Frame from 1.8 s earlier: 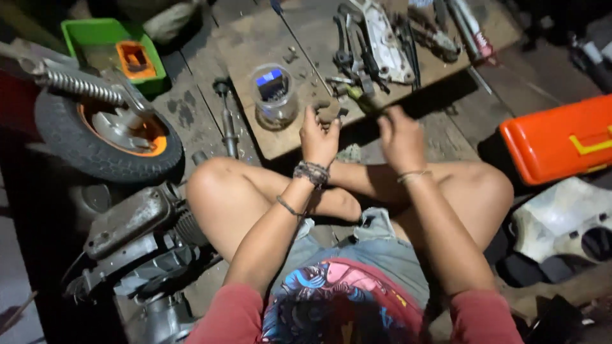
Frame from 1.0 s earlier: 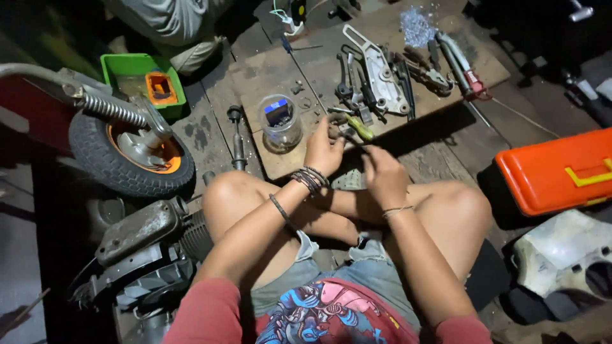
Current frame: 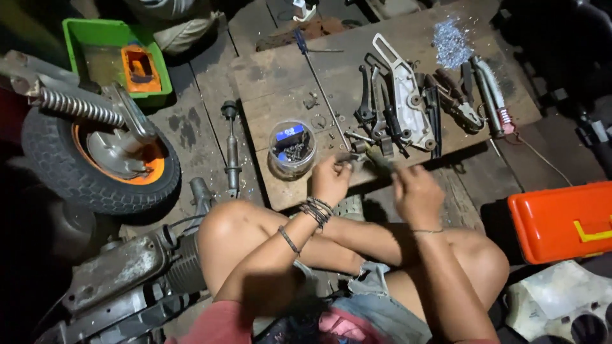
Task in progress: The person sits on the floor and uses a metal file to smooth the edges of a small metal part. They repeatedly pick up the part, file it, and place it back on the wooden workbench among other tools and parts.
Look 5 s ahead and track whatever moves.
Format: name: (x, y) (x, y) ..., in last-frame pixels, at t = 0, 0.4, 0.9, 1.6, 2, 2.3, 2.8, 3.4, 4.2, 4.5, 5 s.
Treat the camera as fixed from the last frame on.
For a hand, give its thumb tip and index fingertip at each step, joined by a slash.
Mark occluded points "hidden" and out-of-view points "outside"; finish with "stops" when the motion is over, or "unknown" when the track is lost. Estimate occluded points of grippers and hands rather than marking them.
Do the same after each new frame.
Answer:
flat dark metal file: (381, 162) (388, 164) (367, 179) (374, 179) (372, 180) (373, 177) (388, 175) (363, 181) (366, 180) (362, 179) (373, 175)
small dark metal part: (345, 159) (342, 160) (348, 173) (338, 171) (338, 172) (346, 170) (338, 166) (337, 170) (336, 170) (338, 171) (330, 170)
left hand: (350, 168)/(347, 167) (346, 170)/(346, 165) (351, 179)/(352, 170) (342, 182)/(342, 172) (339, 182)/(343, 171) (347, 182)/(347, 167) (342, 174)/(342, 166) (341, 176)/(342, 166) (344, 174)/(341, 173) (347, 175)/(343, 175) (335, 173)/(330, 170)
right hand: (396, 176)/(397, 168) (399, 180)/(400, 167) (381, 189)/(379, 176) (384, 196)/(383, 179) (384, 196)/(384, 178) (381, 193)/(383, 174) (398, 188)/(397, 173) (378, 190)/(377, 176) (371, 195)/(374, 193) (363, 201)/(364, 191) (368, 194)/(373, 190)

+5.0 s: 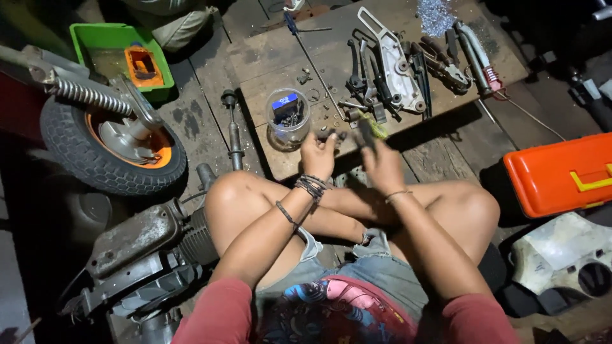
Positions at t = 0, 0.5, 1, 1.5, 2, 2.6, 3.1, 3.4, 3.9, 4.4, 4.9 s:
flat dark metal file: (367, 135) (378, 131) (381, 130) (375, 134) (364, 135) (363, 130) (361, 127) (351, 132) (379, 107) (376, 113) (379, 120)
small dark metal part: (327, 136) (364, 147) (363, 151) (339, 133) (349, 143) (330, 118) (339, 131) (332, 130) hidden hidden hidden
left hand: (332, 137)/(327, 136) (364, 158)/(367, 156) (357, 155)/(361, 166) (335, 135)/(340, 148) (340, 142)/(342, 158) (323, 116)/(331, 127) (339, 136)/(340, 145) (333, 135)/(334, 148) (290, 100)/(285, 100) (308, 102)/(299, 94) (340, 126)/(335, 117)
right hand: (364, 152)/(368, 149) (377, 147)/(376, 147) (378, 145)/(379, 144) (383, 148)/(381, 139) (370, 151)/(371, 145) (368, 147)/(370, 134) (361, 142)/(367, 132) (352, 145)/(355, 135) (378, 125)/(384, 111) (375, 131)/(380, 118) (376, 132)/(387, 117)

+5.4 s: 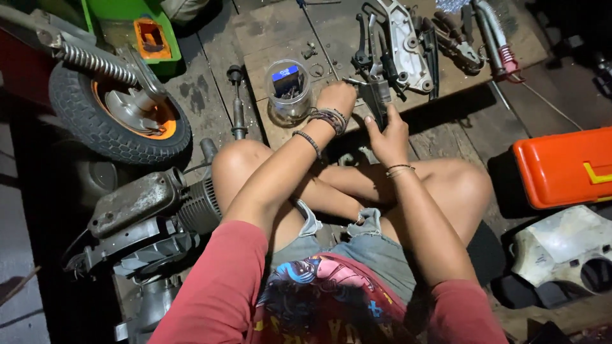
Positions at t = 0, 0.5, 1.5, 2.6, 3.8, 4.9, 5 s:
flat dark metal file: (373, 100) (375, 107) (363, 116) (375, 102) (376, 106) (366, 112) (369, 112)
small dark metal part: hidden hidden (341, 107) (350, 87) (344, 104) (339, 102) (339, 102)
left hand: (344, 96)/(341, 100) (348, 100)/(345, 90) (347, 111)/(346, 107) (358, 98)/(354, 80) (353, 107)/(350, 105) stops
right hand: (369, 117)/(377, 110) (370, 121)/(378, 114) (367, 132)/(372, 122) (380, 122)/(385, 106) (381, 126)/(387, 113) (371, 131)/(374, 115) (376, 131)/(379, 113)

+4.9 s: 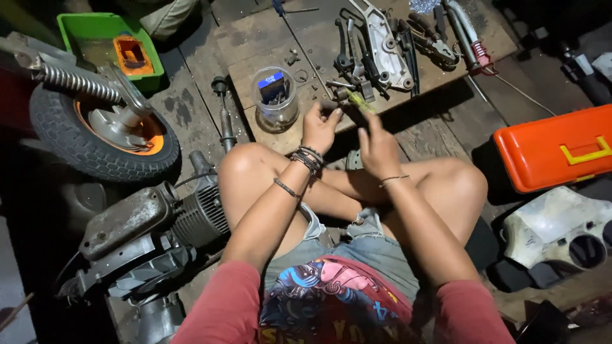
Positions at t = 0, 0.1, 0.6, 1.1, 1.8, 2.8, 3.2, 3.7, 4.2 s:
flat dark metal file: (356, 115) (358, 114) (382, 106) (375, 112) (362, 116) (384, 110) (364, 118) (359, 93) (351, 93)
small dark metal part: (329, 107) (328, 107) (329, 109) (324, 109) (332, 117) (340, 114) (342, 110) hidden hidden
left hand: (338, 111)/(335, 108) (338, 111)/(336, 108) (336, 108)/(334, 107) (332, 109)/(331, 105) (342, 123)/(339, 118) (344, 123)/(342, 90) (341, 124)/(342, 89) (286, 87)/(284, 78) (286, 84)/(283, 80)
right hand: (362, 133)/(364, 116) (367, 132)/(368, 115) (385, 124)/(386, 109) (377, 128)/(378, 115) (369, 134)/(369, 122) (390, 124)/(392, 112) (374, 132)/(375, 117) (366, 107)/(365, 100) (361, 102)/(354, 103)

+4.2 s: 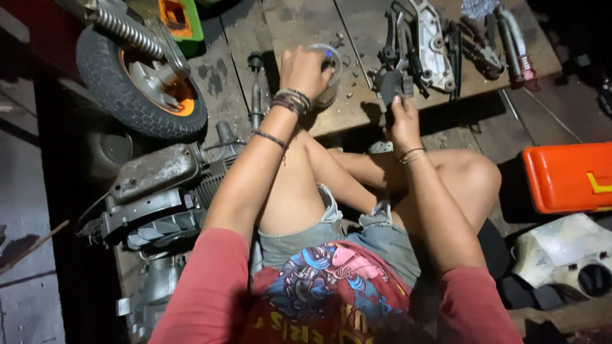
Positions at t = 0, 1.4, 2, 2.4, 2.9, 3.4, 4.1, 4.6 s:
flat dark metal file: (390, 88) (414, 81) (418, 83) (415, 86) (402, 91) (388, 111) (397, 96) (395, 95)
small dark metal part: hidden hidden (376, 81) (375, 85) (376, 85) (372, 88) (374, 95) (364, 85)
left hand: (327, 68)/(324, 64) (365, 81)/(360, 82) (383, 88)/(382, 85) (382, 94)/(380, 92) (382, 91)/(383, 88) (381, 87)/(381, 85) (378, 102)/(378, 97) (372, 89)/(370, 86)
right hand: (399, 98)/(390, 99) (412, 94)/(422, 92) (424, 99)/(424, 89) (418, 106)/(419, 99) (406, 104)/(405, 108) (396, 125)/(401, 122) (403, 113)/(404, 106) (400, 113)/(403, 106)

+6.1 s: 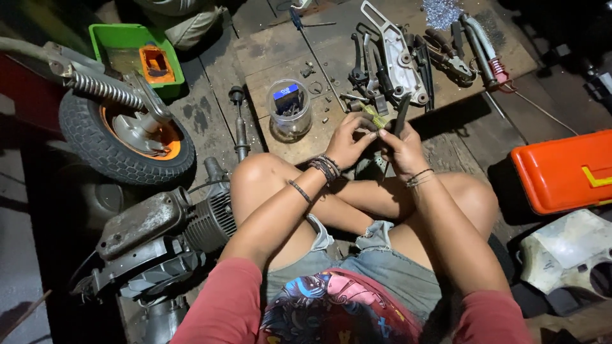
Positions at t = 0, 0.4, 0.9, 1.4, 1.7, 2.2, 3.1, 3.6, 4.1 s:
flat dark metal file: (402, 115) (386, 116) (378, 117) (372, 121) (376, 119) (374, 123) (371, 121) (376, 126) (384, 115)
small dark metal part: (366, 125) (360, 124) (341, 111) (346, 114) (349, 116) (349, 115) (344, 118) (335, 111) (338, 109)
left hand: (373, 133)/(372, 129) (368, 132)/(367, 129) (349, 113)/(347, 113) (354, 119)/(353, 117) (357, 122)/(355, 118) (358, 120)/(359, 117) (352, 124)/(351, 120) (343, 113)/(344, 111) (346, 113)/(346, 112)

